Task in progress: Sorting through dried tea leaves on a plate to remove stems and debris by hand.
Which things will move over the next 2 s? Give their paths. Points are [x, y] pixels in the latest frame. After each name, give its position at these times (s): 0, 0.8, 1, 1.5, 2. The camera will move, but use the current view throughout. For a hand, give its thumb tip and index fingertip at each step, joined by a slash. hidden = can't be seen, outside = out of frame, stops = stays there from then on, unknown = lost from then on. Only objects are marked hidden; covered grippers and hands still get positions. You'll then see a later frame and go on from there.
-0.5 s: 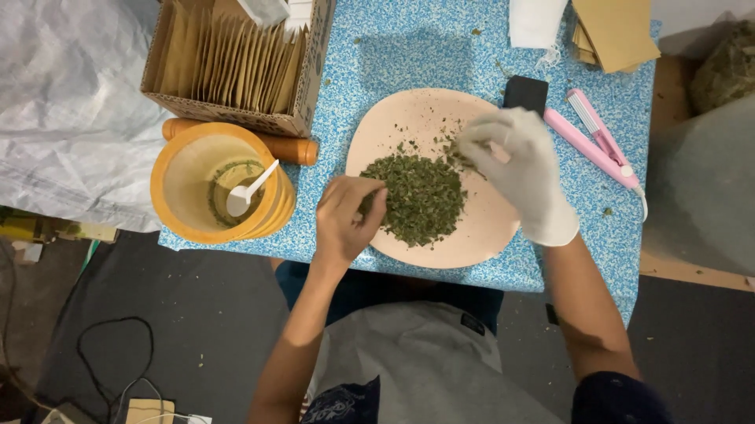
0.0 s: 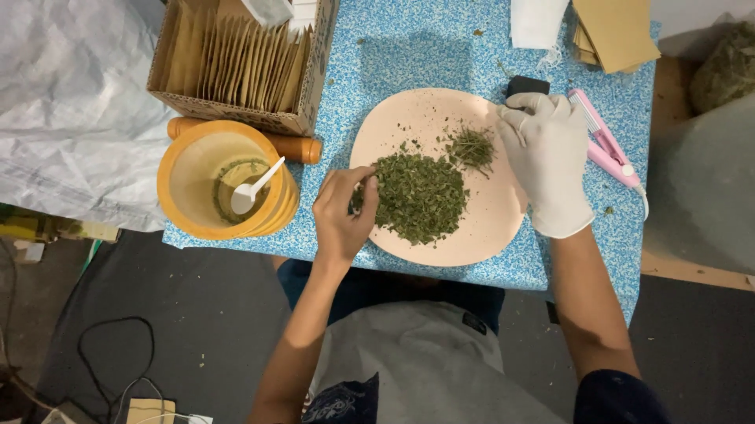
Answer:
left hand: [371, 175]/[376, 168] [393, 192]/[399, 186] [412, 207]/[417, 202] [415, 204]/[415, 205] [410, 205]/[413, 208]
right hand: [501, 122]/[502, 119] [435, 213]/[438, 206] [429, 213]/[433, 206] [417, 210]/[420, 205] [421, 204]/[422, 197]

